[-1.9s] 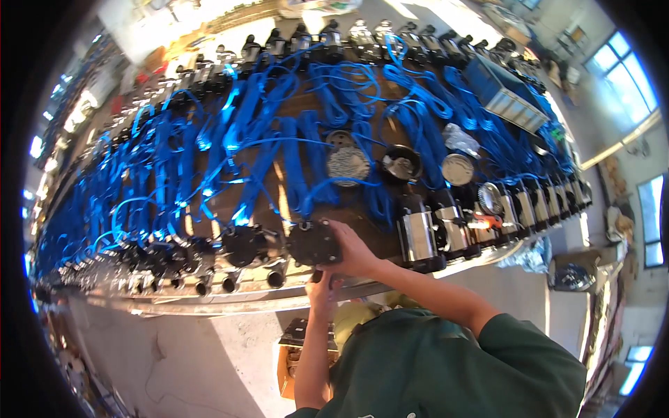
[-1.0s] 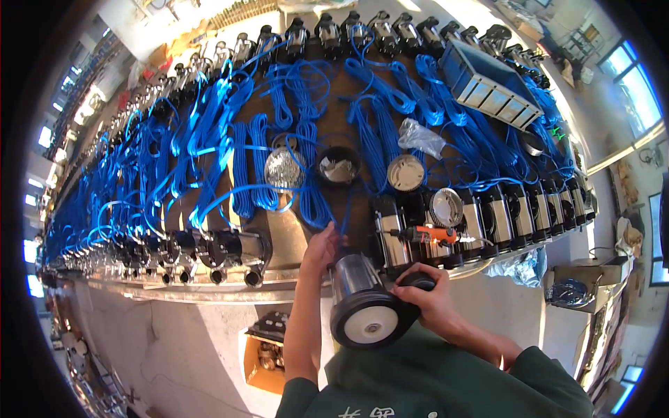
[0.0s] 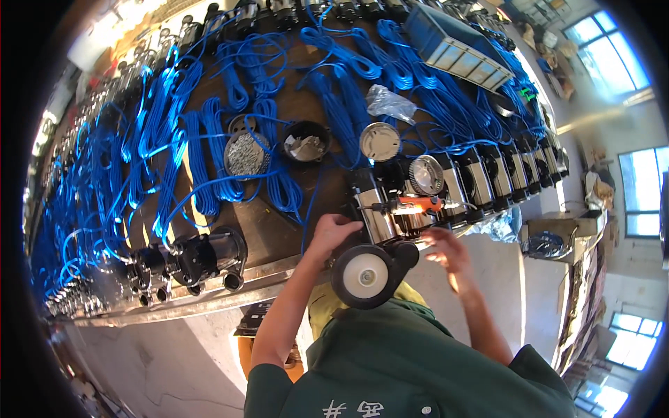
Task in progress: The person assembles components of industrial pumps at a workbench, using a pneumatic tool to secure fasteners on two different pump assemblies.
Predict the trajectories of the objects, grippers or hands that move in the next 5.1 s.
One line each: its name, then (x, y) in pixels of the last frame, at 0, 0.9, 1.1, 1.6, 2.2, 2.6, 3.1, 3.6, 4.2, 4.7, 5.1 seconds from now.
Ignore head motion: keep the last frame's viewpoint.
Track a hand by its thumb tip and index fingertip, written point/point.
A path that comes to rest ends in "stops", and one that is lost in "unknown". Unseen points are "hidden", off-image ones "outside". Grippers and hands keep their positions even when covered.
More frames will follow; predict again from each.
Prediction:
steel and black pump with blue cable: (366, 270) (389, 265) (393, 266) (392, 265) (390, 267) (391, 267) (386, 264) stops
orange pneumatic screwdriver: (411, 206) (411, 206) (411, 206) (411, 206) (411, 206) (411, 206) (402, 204) (436, 192) (528, 222) (565, 244) (555, 229)
left hand: (359, 224)/(351, 227) (393, 294)/(387, 262) (401, 294)/(401, 263) (405, 287)/(398, 257) (408, 282)/(394, 263) (409, 283)/(394, 260) (240, 159)/(238, 156) (232, 153)/(233, 151) (229, 154)/(231, 153) (219, 147)/(225, 145) (235, 149)/(238, 146)
right hand: (441, 242)/(431, 232) (409, 244)/(410, 234) (410, 247)/(412, 232) (413, 248)/(416, 232) (413, 249)/(415, 233) (412, 246)/(416, 228) (408, 194)/(397, 199) (440, 182)/(434, 187) (527, 212)/(527, 194) (552, 236)/(567, 202) (538, 220)/(547, 183)

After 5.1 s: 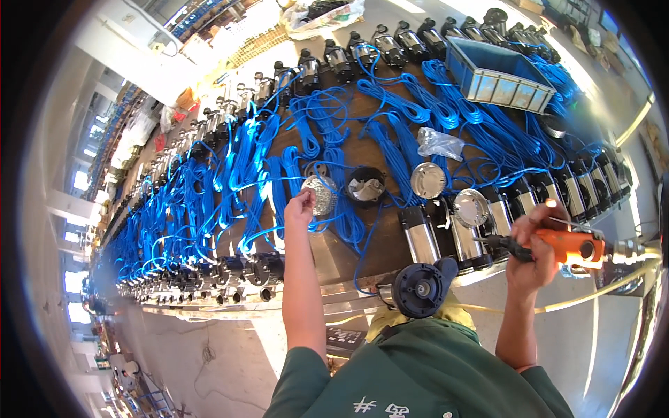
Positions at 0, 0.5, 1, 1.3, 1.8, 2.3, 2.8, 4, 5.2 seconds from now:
orange pneumatic screwdriver: (559, 248) (513, 236) (516, 233) (517, 233) (509, 238) (484, 245) (472, 250) (491, 285) (482, 310)
left hand: (306, 191)/(308, 189) (404, 226)/(409, 225) (407, 225)/(411, 224) (407, 224)/(411, 224) (414, 232)/(416, 242) (428, 317)/(403, 265) (421, 316)/(405, 268) (394, 289)/(403, 281) (384, 310)/(391, 312)
right hand: (537, 239)/(549, 199) (483, 230)/(501, 199) (489, 229)/(502, 197) (489, 230)/(502, 200) (469, 235)/(489, 211) (451, 253)/(458, 228) (437, 254)/(440, 234) (453, 291)/(465, 265) (448, 315)/(453, 298)

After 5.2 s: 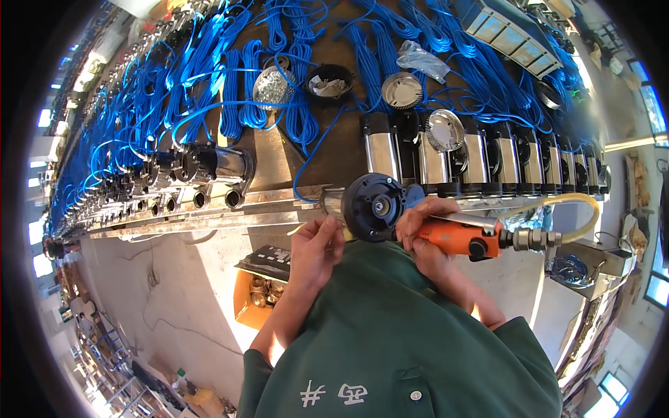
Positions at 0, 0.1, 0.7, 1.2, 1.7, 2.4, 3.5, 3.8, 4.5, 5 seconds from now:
orange pneumatic screwdriver: (456, 237) (456, 235) (484, 210) (483, 208) (461, 224) (460, 216) (494, 216) (476, 215) (506, 196) (491, 193)
left hand: (328, 219)/(337, 224) (331, 219)/(341, 223) (345, 209)/(358, 214) (347, 206)/(357, 211) (332, 195)/(340, 203) (319, 194)/(328, 200) (375, 170)/(385, 163) (333, 159)/(337, 155) (365, 175)/(372, 175) (365, 174)/(370, 180)
right hand: (411, 235)/(421, 213) (410, 234)/(423, 207) (444, 218)/(460, 174) (442, 214)/(462, 176) (416, 219)/(437, 194) (410, 212)/(432, 180) (463, 209)/(482, 187) (440, 207)/(456, 189) (466, 194)/(488, 153) (448, 187)/(467, 150)

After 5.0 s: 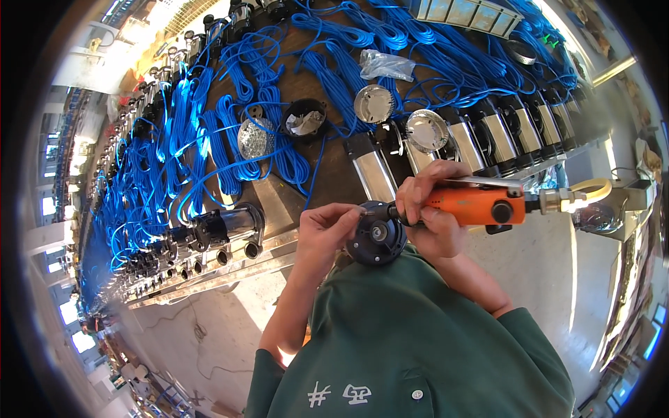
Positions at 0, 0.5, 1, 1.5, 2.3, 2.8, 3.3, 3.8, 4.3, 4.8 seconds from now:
orange pneumatic screwdriver: (468, 206) (429, 213) (464, 204) (496, 217) (464, 258) (495, 241) (521, 227) (507, 216) (502, 214) (507, 218)
round steel strainer cap: (373, 104) (373, 104) (373, 104) (373, 104) (373, 104) (374, 104) (386, 236) stops
left hand: (354, 210)/(361, 213) (307, 213)/(310, 201) (332, 214)/(343, 213) (372, 218)/(379, 222) (362, 226)/(359, 213) (380, 124)/(385, 87) (393, 260)/(384, 222) (375, 265)/(396, 207) (370, 266)/(402, 203) (267, 106)/(268, 106)
right hand: (425, 211)/(433, 170) (383, 216)/(385, 190) (414, 210)/(427, 165) (459, 225)/(468, 180) (427, 251)/(434, 231) (465, 234)/(482, 208) (500, 220)/(509, 196) (487, 214)/(491, 189) (486, 212)/(488, 189) (498, 214)/(499, 195)

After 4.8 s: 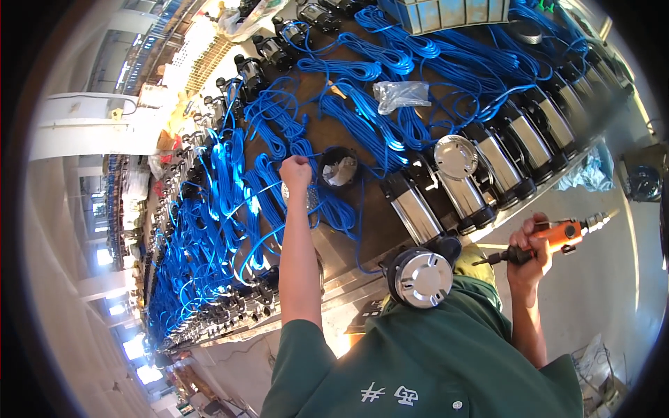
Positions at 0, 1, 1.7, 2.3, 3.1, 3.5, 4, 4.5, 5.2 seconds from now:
orange pneumatic screwdriver: (547, 240) (553, 244) (553, 224) (550, 247) (540, 253) (531, 255) (528, 248) (503, 264) (499, 259)
left hand: (304, 158)/(305, 157) (344, 161)/(344, 163) (322, 167)/(328, 159) (383, 211)/(400, 205) (422, 239)/(431, 240) (425, 275)/(419, 246) (427, 300)/(409, 255) (426, 299)/(410, 254) (419, 300)/(410, 250)
right hand: (537, 239)/(537, 217) (539, 243)/(542, 224) (541, 224)/(540, 203) (520, 245)/(528, 207) (503, 253)/(521, 213) (500, 256)/(510, 225) (495, 252)/(502, 219) (464, 262)/(471, 241) (459, 258)/(466, 237)

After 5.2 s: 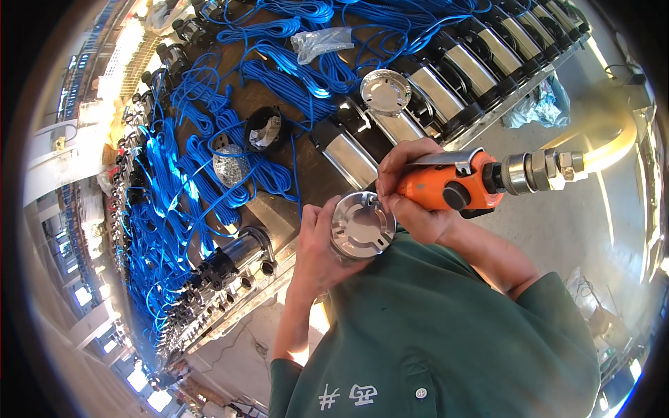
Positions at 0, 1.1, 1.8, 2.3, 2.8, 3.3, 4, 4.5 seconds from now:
steel and black pump with blue cable: (362, 226) (359, 222) (359, 222) (359, 222) (359, 222) (359, 222) (359, 222) (376, 214)
orange pneumatic screwdriver: (444, 185) (452, 180) (436, 191) (421, 228) (413, 226) (463, 211) (471, 235) (459, 241)
left hand: (366, 254)/(341, 199) (289, 224)/(301, 221) (318, 226)/(325, 225) (285, 229)/(286, 217) (313, 229)/(323, 223) (328, 225)/(339, 222) (377, 266)/(378, 235) (382, 243)/(371, 192)
right hand: (394, 193)/(393, 164) (396, 199)/(405, 139) (383, 215)/(379, 161) (369, 239)/(362, 225) (365, 241)/(349, 198) (410, 229)/(405, 165) (426, 252)/(431, 219) (411, 252)/(408, 225)

